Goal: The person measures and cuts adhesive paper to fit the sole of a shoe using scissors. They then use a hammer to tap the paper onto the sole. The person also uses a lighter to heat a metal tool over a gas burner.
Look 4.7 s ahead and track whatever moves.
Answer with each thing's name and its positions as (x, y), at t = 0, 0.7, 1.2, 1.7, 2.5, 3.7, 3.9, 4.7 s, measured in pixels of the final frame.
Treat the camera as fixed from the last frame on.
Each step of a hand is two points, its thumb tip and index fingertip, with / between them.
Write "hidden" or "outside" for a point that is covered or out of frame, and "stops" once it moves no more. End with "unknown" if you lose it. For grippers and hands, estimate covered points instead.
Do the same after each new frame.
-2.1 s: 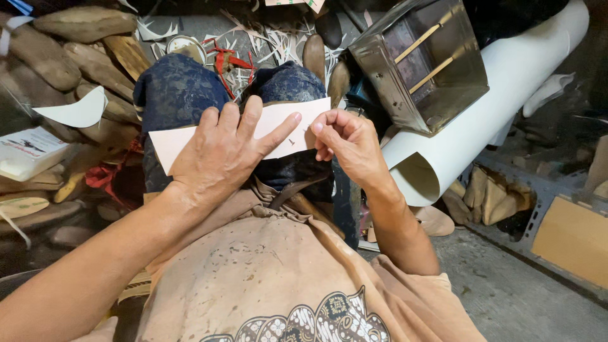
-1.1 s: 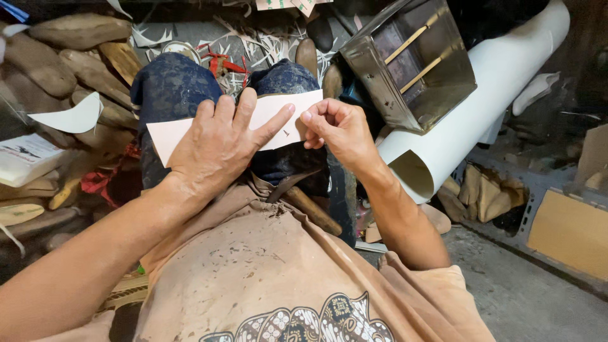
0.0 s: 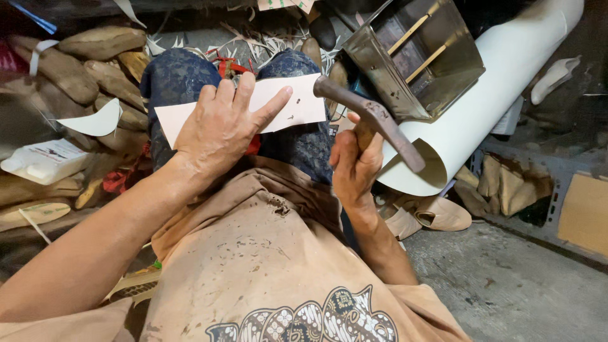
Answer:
pale pink insole sheet: (243, 112) (248, 111) (247, 108) (242, 114) (238, 107) (234, 114) (230, 113) (239, 115)
cobbler's hammer: (371, 116) (315, 175) (299, 178) (299, 178) (299, 178) (299, 178) (299, 178) (318, 164)
small metal tack: (298, 101) (298, 101) (298, 101) (298, 101) (283, 106) hidden hidden (307, 97)
left hand: (248, 112)/(293, 95) (253, 113)/(291, 93) (255, 116)/(283, 95) (254, 131)/(269, 79) (210, 123)/(163, 27) (194, 138)/(198, 109) stops
right hand: (343, 135)/(343, 120) (337, 163)/(341, 165) (297, 89)/(299, 87) outside (295, 111)/(298, 115) (225, 128)/(231, 129) (222, 122)/(230, 127) (309, 186)/(300, 171)

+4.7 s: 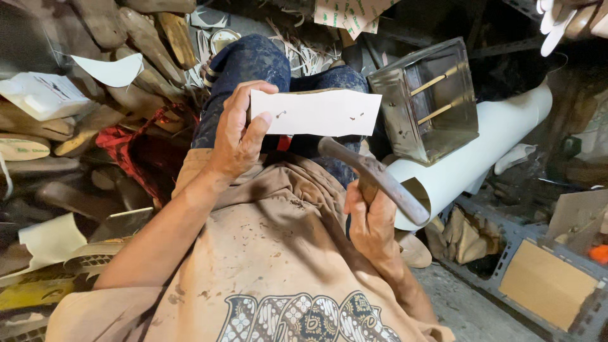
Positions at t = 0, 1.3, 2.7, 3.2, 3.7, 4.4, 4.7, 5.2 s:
pale pink insole sheet: (314, 113) (312, 111) outside (294, 23) (259, 70) (312, 158) (376, 118) hidden
brown wooden shoe last: (312, 91) (316, 91) (283, 92) (315, 134) (296, 136) (335, 164) (397, 137) hidden
cobbler's hammer: (373, 177) (327, 172) (327, 172) (340, 191) (318, 202) (320, 183) (321, 177) (330, 163)
left hand: (268, 122)/(274, 98) (261, 117)/(264, 96) (263, 98)/(317, 61) (265, 105)/(336, 97) (286, 107)/(321, 112) (321, 168)/(309, 113) (290, 157)/(291, 136) (309, 173)/(305, 160)
right hand: (354, 194)/(349, 179) (374, 141)/(377, 135) (394, 61)/(386, 41) (343, 205)/(344, 194) (333, 218)/(330, 203) (338, 199)/(329, 166) (405, 181)/(395, 144) unknown

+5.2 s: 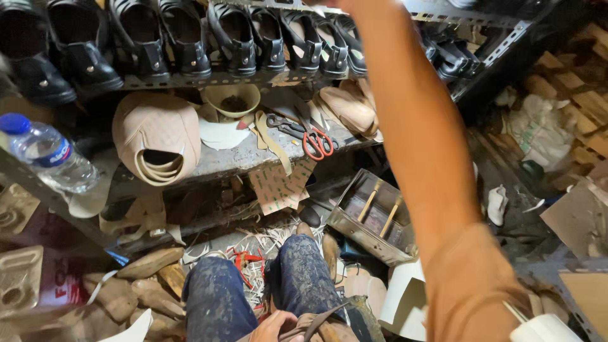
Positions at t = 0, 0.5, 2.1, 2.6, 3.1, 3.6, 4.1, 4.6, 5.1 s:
large roll of white sheet: (407, 299) (407, 299) (407, 299) (472, 245) (495, 228) (496, 215) (471, 238) (489, 213) (478, 231)
left hand: (305, 340)/(299, 329) outside/(292, 341) unknown
right hand: (328, 43)/(340, 25) (331, 283)/(340, 282) outside (423, 283)/(417, 289) (519, 264)/(524, 261) (522, 229)/(509, 226) (450, 324)/(430, 338) (477, 226)/(480, 225) (435, 284)/(435, 284)

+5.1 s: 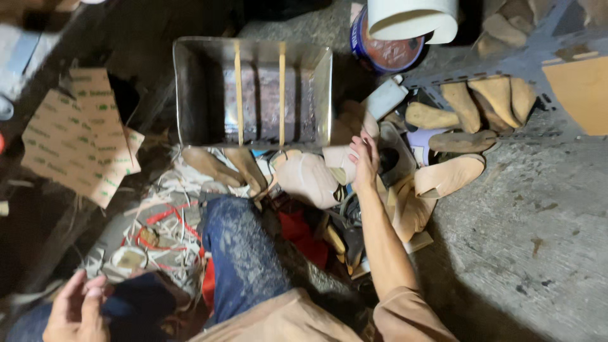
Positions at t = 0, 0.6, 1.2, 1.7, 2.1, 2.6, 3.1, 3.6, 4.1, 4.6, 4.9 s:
metal tin with two wooden rods: (254, 93) (274, 105) (414, 204) (401, 215) (423, 201) stops
left hand: (94, 290)/(82, 276) (131, 301)/(123, 285) (145, 292)/(144, 273) (144, 299)/(143, 278) (119, 320)/(110, 297) (184, 308)/(142, 283) unknown
right hand: (359, 145)/(363, 137) (342, 143)/(339, 146) (435, 277)/(433, 273) (407, 274)/(407, 276) (440, 255)/(451, 242) (354, 163)/(346, 160) (339, 98)/(336, 99) (337, 78)/(340, 88) (335, 74)/(339, 79) stops

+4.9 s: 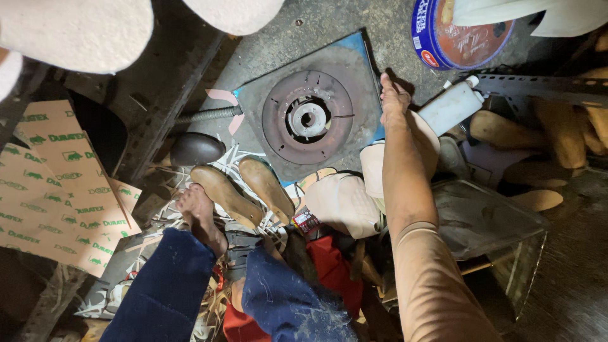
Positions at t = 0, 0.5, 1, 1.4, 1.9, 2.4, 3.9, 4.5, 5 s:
left hand: (199, 190)/(201, 194) (199, 189)/(199, 191) (201, 186)/(199, 185) (204, 188)/(200, 186) (203, 185)/(200, 188) (203, 182)/(197, 181) (203, 186)/(202, 186) stops
right hand: (383, 72)/(384, 82) (378, 71)/(399, 86) (377, 72)/(378, 74) (377, 73)/(377, 71) (379, 74)/(379, 70) (378, 78)/(382, 75) (382, 76)/(390, 81) (382, 77)/(394, 87) (381, 78)/(401, 87)

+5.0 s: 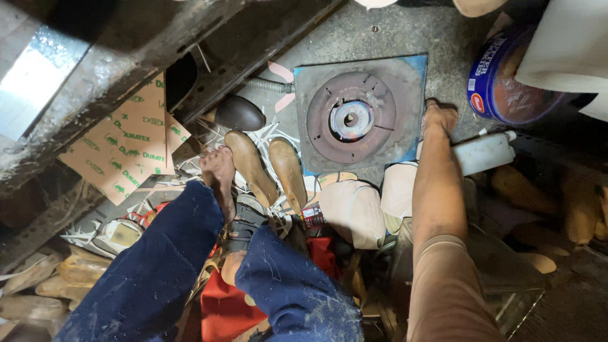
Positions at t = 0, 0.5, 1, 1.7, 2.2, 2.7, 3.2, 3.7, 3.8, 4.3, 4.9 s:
metal tin with two wooden rods: (494, 280) (494, 280) (494, 280) (494, 280) (494, 280) (450, 295) (451, 286) (456, 259) (448, 235) (424, 137) (403, 126)
black gas stove knob: (431, 103) (431, 104) (431, 106) (435, 115) hidden hidden hidden hidden hidden hidden hidden
left hand: (232, 151)/(226, 149) (231, 148)/(225, 148) (232, 148)/(227, 151) (230, 154)/(224, 151) outside outside outside outside outside outside outside
right hand: (429, 103)/(443, 118) (430, 103)/(444, 118) (429, 104)/(428, 115) (401, 175)/(409, 165) outside (439, 318)/(432, 309) (451, 291)/(444, 280) (466, 272)/(451, 269) (466, 252)/(449, 249) (441, 146)/(423, 154) (416, 118)/(402, 132)

